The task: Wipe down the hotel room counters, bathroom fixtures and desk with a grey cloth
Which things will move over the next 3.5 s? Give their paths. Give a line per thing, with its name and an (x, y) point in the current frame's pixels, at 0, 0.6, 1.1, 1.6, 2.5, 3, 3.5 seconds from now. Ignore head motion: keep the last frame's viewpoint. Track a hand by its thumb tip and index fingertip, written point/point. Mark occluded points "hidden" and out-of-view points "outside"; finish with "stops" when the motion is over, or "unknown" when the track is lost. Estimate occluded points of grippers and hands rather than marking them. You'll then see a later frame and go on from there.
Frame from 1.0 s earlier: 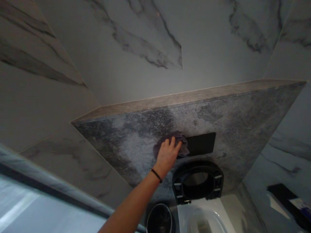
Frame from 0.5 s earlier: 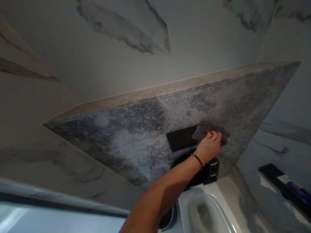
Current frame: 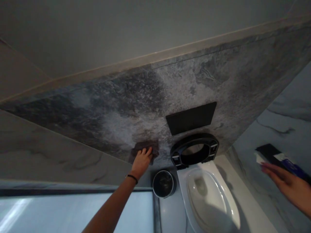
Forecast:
grey cloth: (145, 150) (180, 166) (211, 147) (201, 136) (164, 153) (174, 148) (173, 153)
black toilet seat: (194, 153) (194, 153) (194, 153) (194, 153) (194, 150) (210, 191) (211, 197)
left hand: (149, 158)/(154, 156) (173, 177)/(182, 167) (218, 147)/(216, 144) (207, 138)/(207, 133) (160, 158)/(159, 151) (171, 151)/(172, 145) (171, 155)/(172, 149)
right hand: (255, 172)/(251, 167) (203, 156)/(201, 157) (226, 166)/(222, 171) (205, 152)/(205, 151) (206, 140)/(198, 143) (230, 201)/(221, 205) (241, 219)/(244, 216)

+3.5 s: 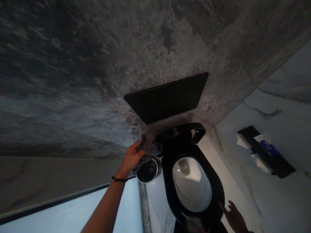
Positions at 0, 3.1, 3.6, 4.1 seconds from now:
grey cloth: (149, 148) (169, 166) (207, 155) (179, 146)
left hand: (145, 152)/(148, 142) (160, 171)/(164, 164) (209, 164)/(210, 157) (177, 147)/(177, 145)

